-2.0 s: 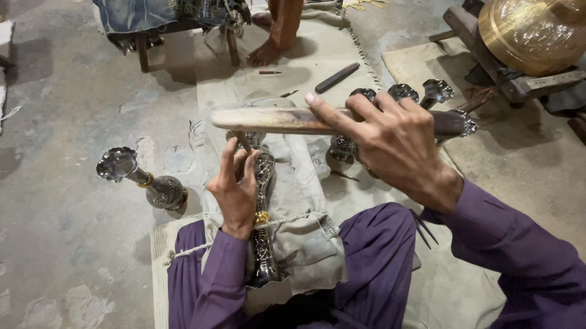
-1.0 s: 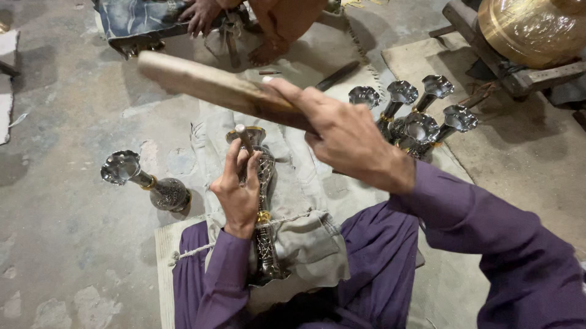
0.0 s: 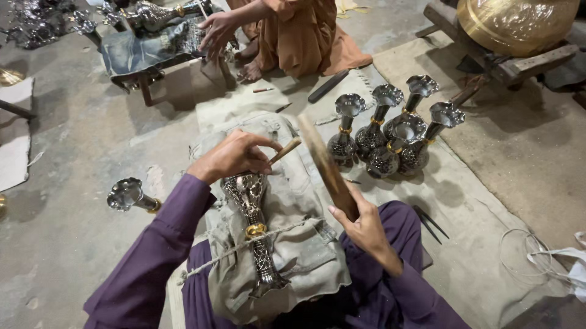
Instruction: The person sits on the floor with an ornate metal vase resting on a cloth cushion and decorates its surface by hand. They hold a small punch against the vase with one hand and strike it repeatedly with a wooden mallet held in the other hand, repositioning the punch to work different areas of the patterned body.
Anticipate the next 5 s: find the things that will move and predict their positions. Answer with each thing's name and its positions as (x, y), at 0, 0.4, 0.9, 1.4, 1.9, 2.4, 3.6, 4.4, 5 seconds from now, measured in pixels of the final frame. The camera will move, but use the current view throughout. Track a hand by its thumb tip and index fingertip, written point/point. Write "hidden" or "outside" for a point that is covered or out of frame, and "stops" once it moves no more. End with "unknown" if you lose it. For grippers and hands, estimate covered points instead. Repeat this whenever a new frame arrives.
wooden mallet stick: (331, 174) (315, 194) (344, 165) (335, 175) (336, 178) (348, 181) (347, 177) (348, 183) (389, 187)
small metal punch: (285, 151) (285, 154) (285, 152) (286, 154) (287, 155) (288, 157) (289, 156) (290, 154) (228, 143)
left hand: (267, 170)/(280, 149) (268, 172)/(282, 151) (269, 171)/(282, 151) (269, 172)/(282, 152) (267, 171)/(284, 152) (268, 173)/(284, 155) (271, 175)/(284, 154) (274, 173)/(286, 152) (239, 162)/(228, 137)
right hand: (331, 207)/(340, 178) (334, 221)/(330, 186) (349, 202)/(354, 164) (350, 208)/(356, 165) (346, 216)/(354, 176) (348, 216)/(356, 177) (340, 215)/(353, 176) (347, 209)/(360, 168) (348, 226)/(358, 194)

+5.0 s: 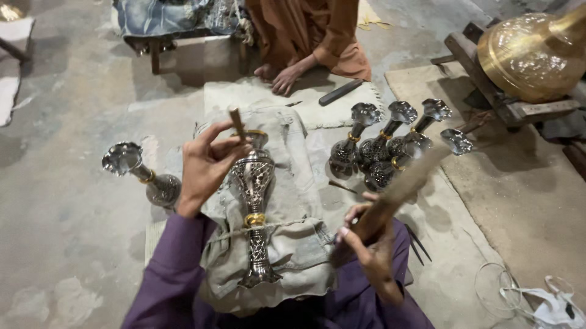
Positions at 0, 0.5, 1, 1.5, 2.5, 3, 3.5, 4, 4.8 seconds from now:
wooden mallet stick: (389, 201) (329, 143) (298, 98) (282, 96) (315, 113) (314, 112) (306, 109) (317, 113) (332, 119)
small metal punch: (239, 126) (243, 139) (243, 139) (244, 141) (247, 143) (247, 141) (248, 137) (243, 137) (236, 136)
left hand: (246, 148)/(241, 121) (251, 157)/(243, 133) (253, 155)/(243, 133) (253, 156)/(242, 133) (257, 158)/(245, 131) (256, 156)/(243, 127) (256, 157)/(245, 128) (254, 153)/(245, 126) (253, 149)/(234, 126)
right hand: (342, 232)/(358, 202) (343, 181)/(345, 142) (345, 126)/(320, 84) (337, 113)/(300, 82) (340, 119)/(308, 94) (343, 119)/(311, 91) (344, 123)/(309, 90) (347, 123)/(312, 92) (341, 117)/(307, 101)

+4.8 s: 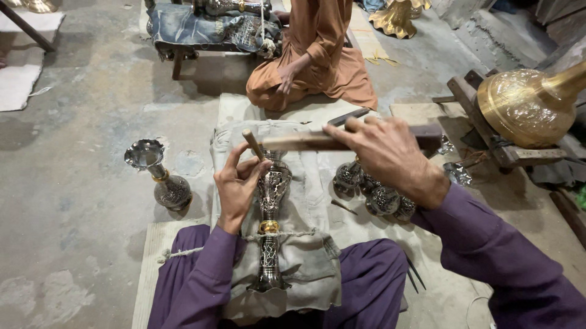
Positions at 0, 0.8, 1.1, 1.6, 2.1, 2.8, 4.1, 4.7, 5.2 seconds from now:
wooden mallet stick: (348, 141) (337, 120) (314, 109) (306, 102) (311, 104) (315, 106) (365, 255) (368, 221) (351, 207)
small metal punch: (255, 146) (254, 147) (254, 147) (256, 147) (256, 145) (257, 143) (141, 253) (217, 173) (201, 197)
left hand: (269, 160)/(254, 137) (269, 160)/(253, 137) (268, 159)/(255, 135) (267, 160)/(256, 136) (264, 160)/(256, 136) (263, 159)/(256, 134) (147, 245)/(146, 241) (230, 186)/(214, 167) (221, 208)/(222, 208)
right hand: (356, 140)/(327, 122) (354, 119)/(318, 97) (355, 121)/(321, 93) (354, 124)/(325, 98) (361, 130)/(330, 95) (358, 137)/(332, 102) (349, 274)/(356, 252) (315, 258)/(322, 249) unknown

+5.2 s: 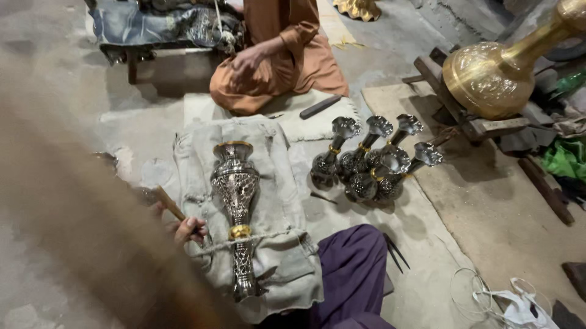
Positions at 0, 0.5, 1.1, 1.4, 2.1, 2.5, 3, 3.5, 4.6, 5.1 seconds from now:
wooden mallet stick: (323, 200) (272, 176) (281, 216) (229, 235) (218, 292) (214, 326) (279, 209) (302, 159) (292, 148) (283, 149)
small metal punch: (172, 207) (171, 208) (183, 189) (200, 177) (206, 168) (207, 168) (221, 176) (220, 180) (224, 187) (225, 185)
left hand: (195, 215)/(197, 215) (188, 223)/(164, 203) (201, 205)/(182, 182) (217, 196)/(193, 171) (224, 185)/(194, 156) (226, 186)/(193, 158) (236, 191)/(207, 166) (237, 188)/(215, 172) stops

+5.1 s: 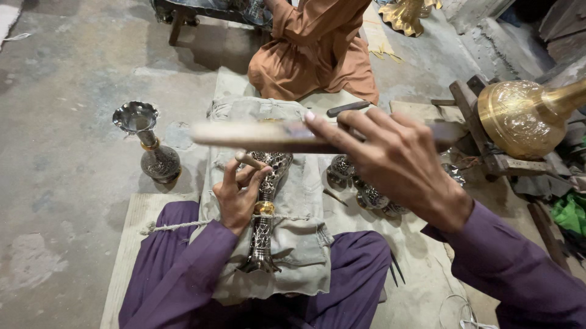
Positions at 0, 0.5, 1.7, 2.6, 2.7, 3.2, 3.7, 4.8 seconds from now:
wooden mallet stick: (325, 137) (310, 131) (314, 128) (346, 131) (354, 132) (330, 128) (347, 126) (329, 134)
small metal punch: (252, 162) (253, 162) (257, 157) (256, 156) (256, 154) (252, 154) (261, 151) (256, 153)
left hand: (265, 168)/(248, 150) (264, 170)/(248, 151) (265, 168)/(253, 146) (267, 166)/(254, 141) (268, 166)/(255, 140) (265, 163)/(253, 139) (270, 162)/(263, 133) (267, 160)/(259, 138)
right hand: (342, 143)/(315, 120) (352, 143)/(316, 115) (349, 145)/(327, 116) (367, 141)/(337, 116) (364, 139)/(338, 117) (349, 131)/(322, 113) (362, 147)/(345, 107) (349, 135)/(315, 113)

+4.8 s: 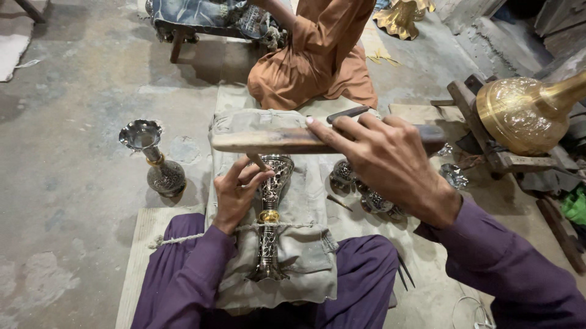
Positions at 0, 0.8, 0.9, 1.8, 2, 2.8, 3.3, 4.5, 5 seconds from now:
wooden mallet stick: (328, 141) (300, 127) (331, 144) (311, 133) (311, 138) (329, 137) (330, 137) (326, 145) (327, 145)
left hand: (269, 169)/(260, 148) (268, 169)/(260, 143) (269, 169)/(262, 144) (270, 169)/(262, 142) (269, 170)/(262, 142) (271, 168)/(270, 141) (273, 168)/(268, 137) (274, 166)/(265, 143) (270, 166)/(265, 144)
right hand: (347, 141)/(313, 121) (345, 155)/(326, 111) (351, 147)/(321, 125) (350, 161)/(334, 118) (352, 167)/(337, 126) (352, 148)/(334, 121) (356, 153)/(333, 115) (343, 145)/(318, 122) (347, 147)/(321, 124)

